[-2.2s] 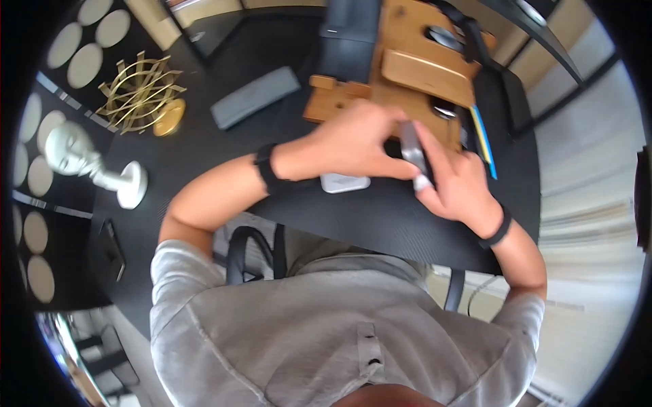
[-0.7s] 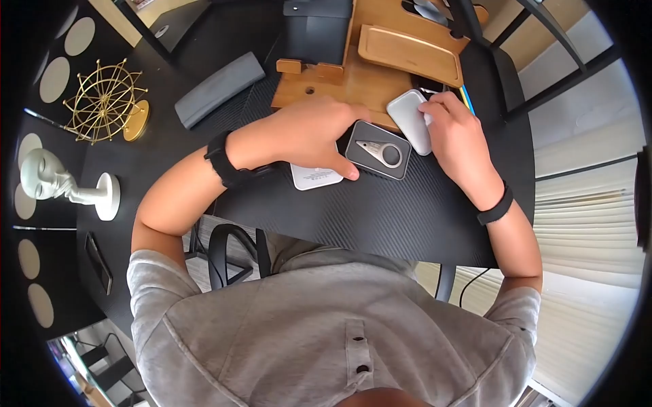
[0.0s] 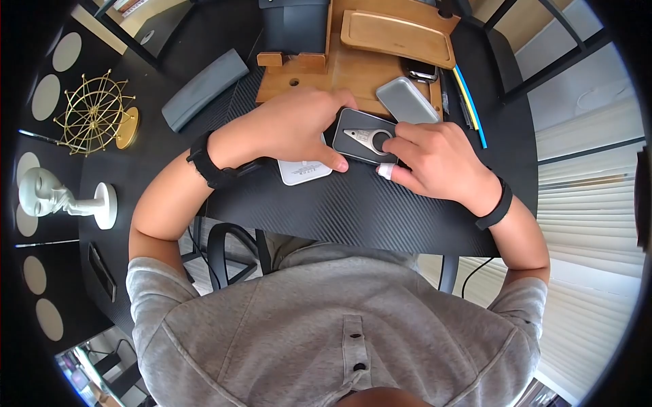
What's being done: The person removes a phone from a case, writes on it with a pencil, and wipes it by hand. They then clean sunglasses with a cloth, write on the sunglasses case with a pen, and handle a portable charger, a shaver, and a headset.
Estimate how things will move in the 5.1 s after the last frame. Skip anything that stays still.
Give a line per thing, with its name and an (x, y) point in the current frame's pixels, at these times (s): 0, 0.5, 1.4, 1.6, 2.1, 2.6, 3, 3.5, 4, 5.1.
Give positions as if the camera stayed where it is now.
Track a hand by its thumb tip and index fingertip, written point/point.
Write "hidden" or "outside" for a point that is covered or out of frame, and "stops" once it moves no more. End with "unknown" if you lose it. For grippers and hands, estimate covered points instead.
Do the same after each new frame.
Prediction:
metal tin base with black foam insert: (365, 137) (365, 138) (363, 152) (363, 152) (370, 160) stops
teardrop-shaped metal ring tool: (369, 139) (369, 140) (395, 141) (395, 146) (401, 138) (398, 122) (400, 121) (395, 126) stops
left hand: (338, 168)/(345, 116) (340, 166)/(351, 113) (331, 169)/(352, 118) (350, 170)/(363, 115) (371, 150)/(364, 152) (373, 131)/(364, 142) (374, 134)/(359, 140) (369, 132)/(353, 139) (366, 131)/(344, 140) (366, 130)/(348, 134)
right hand: (389, 173)/(394, 151) (387, 174)/(400, 152) (405, 134)/(399, 123) (408, 136)/(401, 126) (409, 148)/(411, 119) (403, 145)/(406, 120) (403, 143)/(400, 116) (403, 150)/(408, 137) (402, 146)/(400, 118) (405, 146)/(408, 110)

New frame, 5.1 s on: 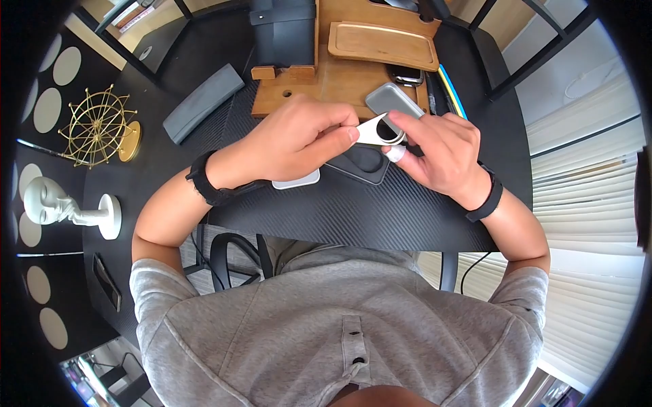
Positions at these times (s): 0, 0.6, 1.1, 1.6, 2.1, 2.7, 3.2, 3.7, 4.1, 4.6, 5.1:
teardrop-shaped metal ring tool: (377, 130) (380, 146) (373, 95) (377, 125) (381, 142) (385, 148) (382, 116) (361, 98) (363, 102) (362, 98) (370, 113)
left hand: (354, 134)/(337, 139) (363, 168)/(344, 162) (358, 122)/(357, 133) (363, 171)/(362, 162) (363, 180)/(352, 175) (364, 186)/(359, 185) (365, 152)/(356, 155) (362, 145)/(362, 136) (366, 149)/(359, 142) (367, 145)/(362, 138) (367, 162)/(364, 153)
right hand: (391, 147)/(391, 114) (395, 148)/(393, 123) (388, 151)/(391, 98) (388, 164)/(374, 120) (389, 154)/(378, 124) (388, 159)/(383, 127) (387, 159)/(389, 121) (388, 159)/(374, 119) (387, 162)/(369, 125) (385, 161)/(365, 127) (390, 155)/(373, 107)

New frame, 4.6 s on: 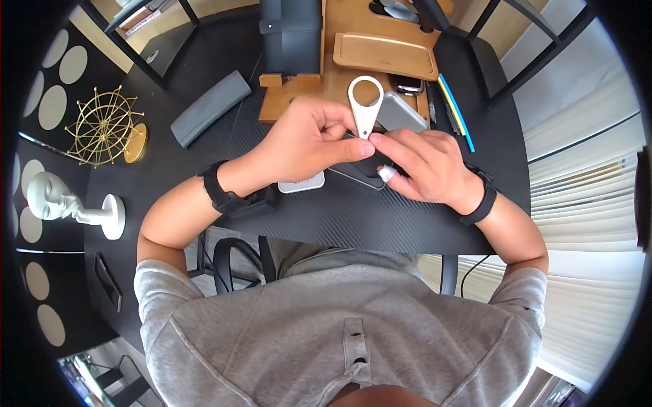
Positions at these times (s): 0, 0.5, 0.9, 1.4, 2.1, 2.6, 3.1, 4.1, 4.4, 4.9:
metal tin base with black foam insert: (364, 169) (364, 169) (364, 169) (364, 169) (364, 169) (364, 169) (364, 169) (364, 169) (364, 169) (369, 152)
teardrop-shaped metal ring tool: (366, 107) (373, 121) (372, 115) (373, 116) (375, 121) (375, 120) (380, 136) (366, 168) (366, 170) (365, 163)
left hand: (371, 151)/(366, 144) (371, 167)/(367, 158) (371, 160)/(356, 156) (371, 161)/(366, 155) (374, 166)/(366, 163) (370, 164)/(369, 159) (364, 161)/(348, 166) (354, 159)/(340, 157) (352, 159)/(338, 154) (346, 158)/(340, 137)
right hand: (387, 167)/(369, 134) (392, 161)/(377, 115) (391, 164)/(369, 129) (396, 155)/(386, 105) (394, 155)/(393, 99) (395, 156)/(392, 100) (397, 157)/(400, 101) (384, 192)/(393, 177) (381, 192)/(389, 177) (384, 183)/(386, 168)

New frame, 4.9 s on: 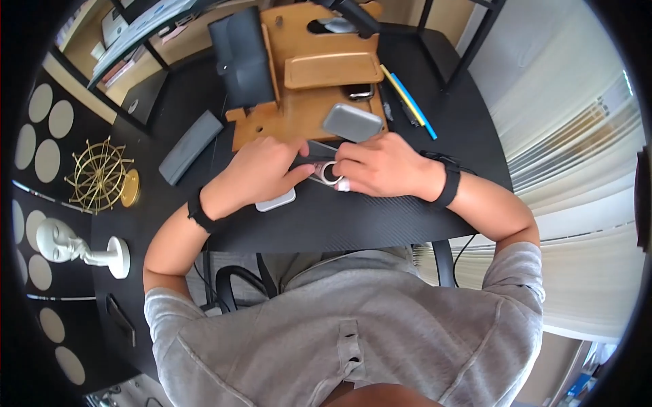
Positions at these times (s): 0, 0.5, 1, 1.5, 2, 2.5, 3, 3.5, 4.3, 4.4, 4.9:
metal tin base with black foam insert: (321, 161) (316, 164) (322, 166) (325, 171) (325, 173) (327, 173) (329, 171) (332, 172) (326, 170) stops
left hand: (307, 171)/(300, 154) (309, 188)/(303, 143) (314, 192)/(303, 147) (318, 200)/(298, 155) (317, 197)/(295, 153) (320, 197)/(295, 153) (316, 198)/(296, 151) (315, 198)/(294, 152) (317, 176)/(297, 152) stops
right hand: (347, 187)/(344, 173) (343, 179)/(337, 166) (343, 181)/(340, 161) (344, 185)/(330, 166) (340, 189)/(333, 169) (343, 191)/(344, 169) (342, 191)/(344, 169) (344, 168)/(347, 151) (343, 176)/(346, 165) stops

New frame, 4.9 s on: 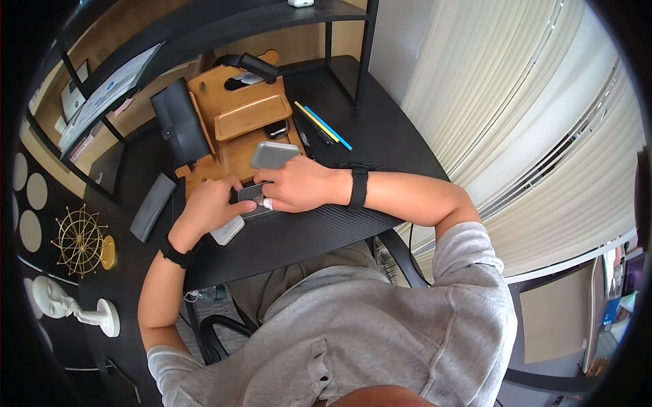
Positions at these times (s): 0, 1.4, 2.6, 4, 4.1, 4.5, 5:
metal tin base with black foam insert: (255, 199) (254, 203) (257, 202) (209, 138) (207, 136) (250, 162) (261, 179)
silver metal tin lid: (275, 156) (275, 156) (275, 156) (264, 157) (255, 146) (270, 186) (277, 186)
teardrop-shaped metal ring tool: (259, 200) hidden (260, 200) (207, 135) (206, 134) (256, 160) hidden
left hand: (254, 209)/(236, 193) (256, 207)/(240, 194) (259, 226)/(241, 193) (216, 153)/(223, 155) (214, 152)/(222, 155) (248, 180)/(251, 189) (269, 204)/(268, 206)
right hand: (274, 203)/(275, 193) (272, 208)/(278, 195) (275, 201)/(275, 185) (281, 163)/(278, 157) (278, 153)/(276, 148) (270, 160)/(271, 154) (264, 156)/(269, 142)

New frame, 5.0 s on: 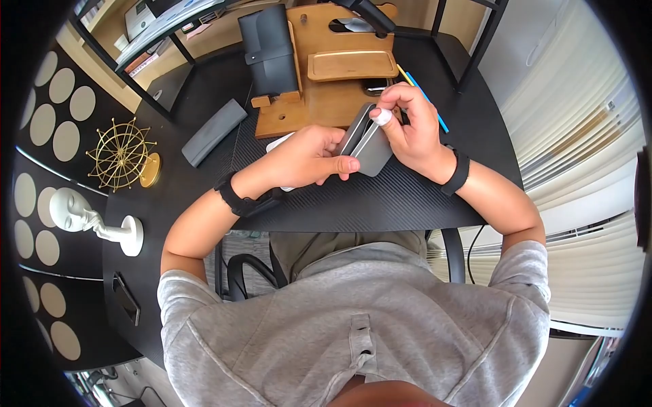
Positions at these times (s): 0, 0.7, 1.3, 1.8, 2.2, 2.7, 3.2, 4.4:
metal tin base with black foam insert: (357, 133) (360, 129) (356, 131) (333, 122) (309, 135) (298, 146) (331, 159) (357, 155)
silver metal tin lid: (374, 147) (368, 134) (360, 136) (335, 126) (308, 137) (297, 146) (331, 159) (357, 155)
white magnetic portable charger: (284, 159) (284, 159) (284, 159) (284, 159) (284, 159) (284, 159) (284, 159) (302, 148)
left hand: (361, 164)/(354, 164) (355, 152)/(352, 158) (338, 147)/(325, 147) (315, 115)/(308, 117) (297, 105)/(289, 122) (299, 113)/(303, 126) (328, 138)/(330, 129) (299, 157)/(319, 132)
right hand: (370, 111)/(380, 97) (373, 103)/(370, 91) (365, 122)/(367, 114) (359, 148)/(347, 100) (358, 165)/(337, 138) (361, 164)/(343, 144) (365, 177)/(344, 153) (361, 166)/(356, 135)

